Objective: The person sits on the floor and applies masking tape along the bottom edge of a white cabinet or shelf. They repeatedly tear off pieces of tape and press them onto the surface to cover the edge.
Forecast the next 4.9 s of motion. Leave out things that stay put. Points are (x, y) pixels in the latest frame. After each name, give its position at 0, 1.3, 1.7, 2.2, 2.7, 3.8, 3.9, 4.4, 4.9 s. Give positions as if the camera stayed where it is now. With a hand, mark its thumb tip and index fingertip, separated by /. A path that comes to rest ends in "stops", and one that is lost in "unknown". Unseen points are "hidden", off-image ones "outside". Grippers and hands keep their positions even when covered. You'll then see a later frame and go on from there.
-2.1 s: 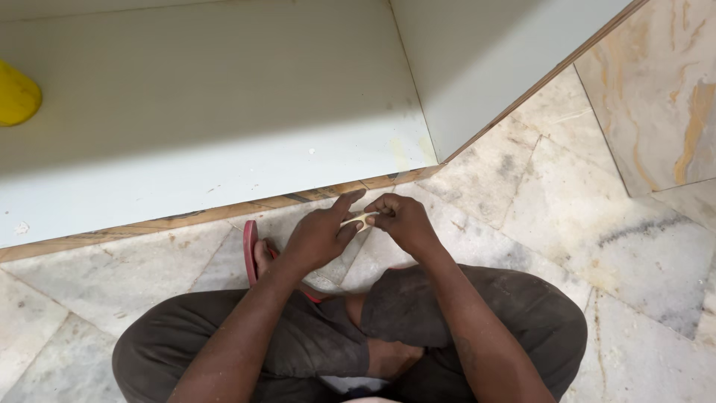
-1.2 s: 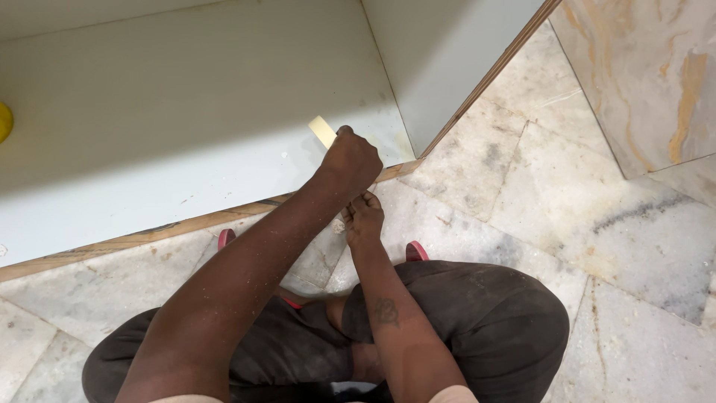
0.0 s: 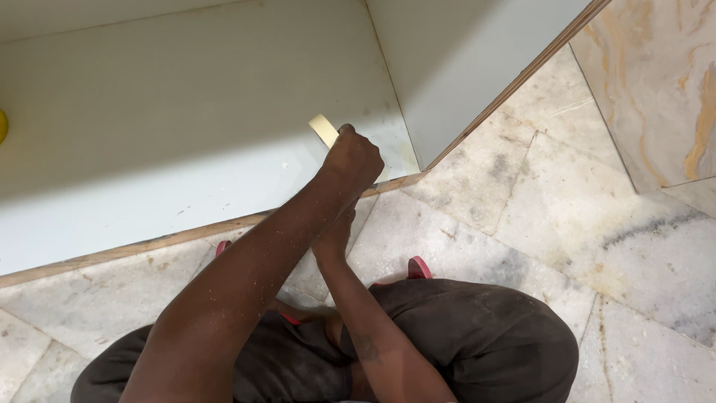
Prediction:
roll of masking tape: (324, 131) (327, 120) (324, 110) (320, 97) hidden hidden (279, 246) (283, 243) (284, 221)
left hand: (354, 177)/(349, 173) (352, 158)/(345, 163) (331, 158)/(331, 157) (342, 149)/(336, 150) (352, 134)/(348, 137) (333, 240)/(346, 200) (329, 240)/(347, 199) (327, 230)/(348, 188) (331, 216)/(347, 172)
right hand: (322, 204)/(344, 193) (363, 189)/(369, 183) (348, 171)/(357, 165) (347, 155)/(352, 150) (355, 150)/(351, 149) (347, 160)/(352, 150) (347, 161)/(353, 151) (339, 165)/(348, 157) (340, 147)/(353, 128)

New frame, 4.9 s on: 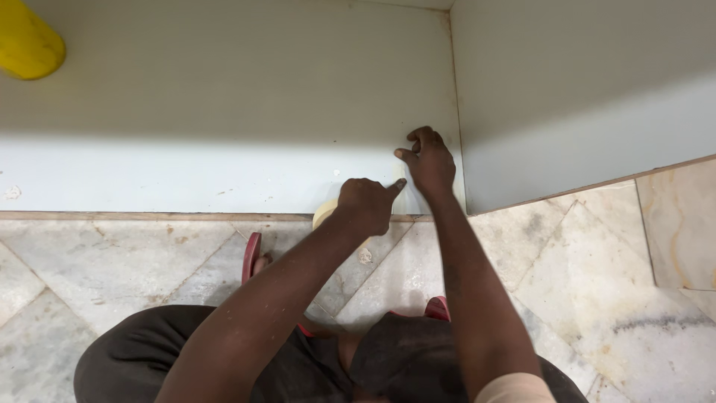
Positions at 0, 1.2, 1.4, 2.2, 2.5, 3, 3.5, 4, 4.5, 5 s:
roll of masking tape: (326, 215) (298, 281) (273, 319) (216, 308) (220, 287) (231, 280) (234, 281) (203, 269) (205, 278) (204, 266)
left hand: (374, 222)/(399, 182) (293, 286)/(286, 237) (272, 341)/(253, 280) (213, 351)/(172, 288) (202, 308)/(196, 276) (199, 283)/(205, 279) (206, 273)/(213, 270) (211, 285)/(220, 275) (233, 301)/(225, 280) (216, 283)/(216, 258)
right hand: (396, 155)/(414, 140) (393, 202)/(391, 214) (336, 206)/(352, 230) (244, 353)/(250, 301) (239, 332)/(250, 296) (229, 320)/(247, 283) (221, 314)/(242, 275) (228, 294)/(229, 278) (229, 272)/(233, 257) (239, 269)/(245, 266)

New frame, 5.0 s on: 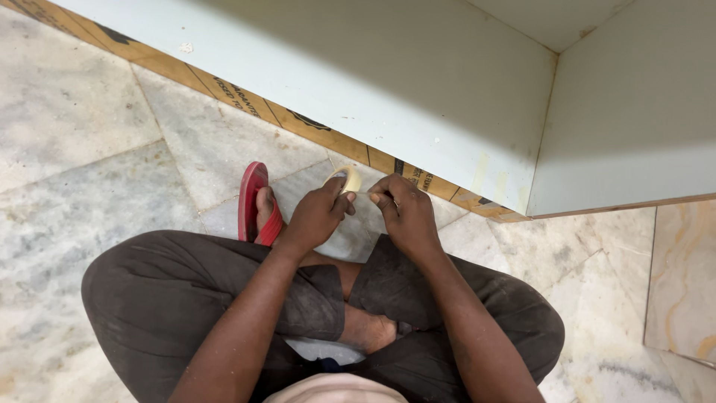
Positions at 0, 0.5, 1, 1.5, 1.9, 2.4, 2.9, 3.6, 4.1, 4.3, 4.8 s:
roll of masking tape: (345, 182) (340, 184) (411, 126) (468, 132) (476, 141) (477, 141) (471, 137) (471, 134) (480, 117) (471, 105) (473, 106)
left hand: (354, 197)/(350, 181) (343, 197)/(341, 184) (415, 162)/(416, 159) (454, 174)/(446, 170) (457, 181)/(452, 178) (464, 177)/(458, 174) (463, 177)/(458, 168) (462, 172)/(455, 166) (455, 156)/(451, 148) (455, 150)/(454, 139) (458, 150)/(456, 137)
right hand: (378, 194)/(382, 194) (381, 189)/(385, 189) (423, 194)/(427, 194) (421, 196)/(421, 191) (434, 191)/(427, 185) (422, 202)/(412, 196) (409, 174)/(418, 170) (407, 178)/(407, 180) (512, 150)/(511, 148) (465, 178)/(479, 175) (440, 178)/(461, 169)

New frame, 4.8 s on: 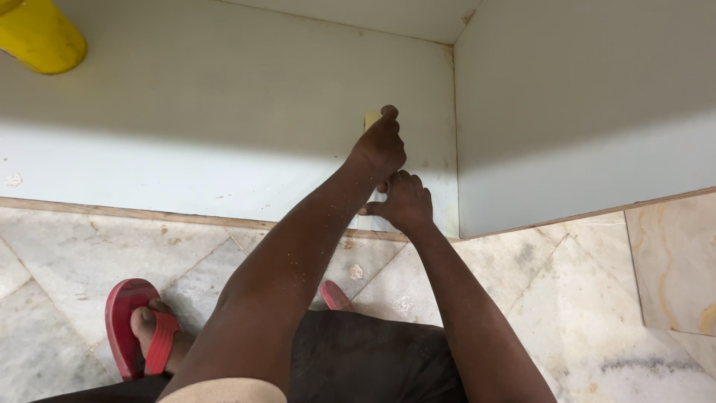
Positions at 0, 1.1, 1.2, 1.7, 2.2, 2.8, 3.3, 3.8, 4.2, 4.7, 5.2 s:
roll of masking tape: (373, 121) (361, 128) (359, 132) (302, 133) (236, 269) (258, 269) (270, 278) (276, 274) (263, 273) (324, 173) (331, 175)
left hand: (374, 175)/(367, 161) (381, 168)/(375, 171) (376, 174)/(372, 174) (304, 110)/(301, 102) (232, 255)/(227, 235) (259, 285)/(255, 250) (273, 300)/(266, 250) (278, 303)/(287, 257) (267, 292)/(281, 248) (338, 223)/(329, 223) (342, 221)/(335, 219)
right hand: (363, 213)/(385, 195) (374, 185)/(396, 174) (373, 187)/(396, 174) (368, 182)/(396, 176) (364, 184)/(362, 181) (259, 269)/(269, 241) (286, 254)/(288, 235) (294, 268)/(298, 250) (299, 260)/(301, 257) (326, 230)/(333, 227) (335, 223)/(334, 219)

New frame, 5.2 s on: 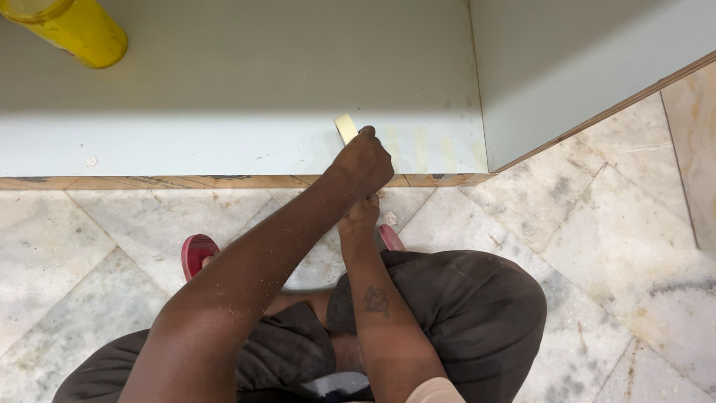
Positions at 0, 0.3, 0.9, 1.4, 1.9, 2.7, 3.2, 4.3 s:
roll of masking tape: (347, 130) (348, 127) (344, 122) (345, 119) (344, 112) (353, 89) (348, 86) (339, 101)
left hand: (362, 174)/(355, 173) (367, 170)/(361, 169) (366, 163)/(360, 161) (366, 160)/(358, 161) (366, 153)/(358, 156) (366, 136)/(352, 136) (365, 139)/(351, 125) (358, 137)/(353, 137)
right hand: (361, 183)/(361, 180) (358, 182)/(360, 179) (364, 191)/(350, 186) (357, 185)/(336, 175) (357, 178)/(337, 171) (357, 183)/(384, 154) (354, 172)/(381, 147) (360, 153)/(387, 137)

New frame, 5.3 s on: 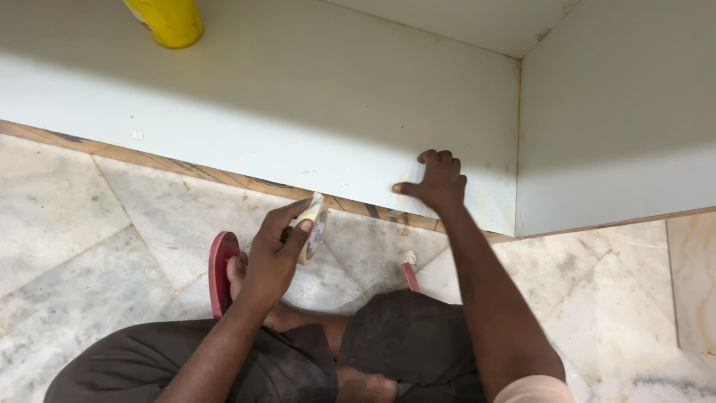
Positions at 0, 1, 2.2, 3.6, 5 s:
roll of masking tape: (310, 227) (319, 233) (342, 236) (165, 116) hidden
left hand: (309, 224)/(309, 201) (334, 246)/(315, 204) (266, 223)/(264, 197) (223, 176)/(226, 178) (239, 177)/(253, 176)
right hand: (397, 190)/(424, 162) (383, 223)/(380, 235) (345, 254)/(352, 242) (184, 156)/(183, 157) (178, 146)/(184, 148)

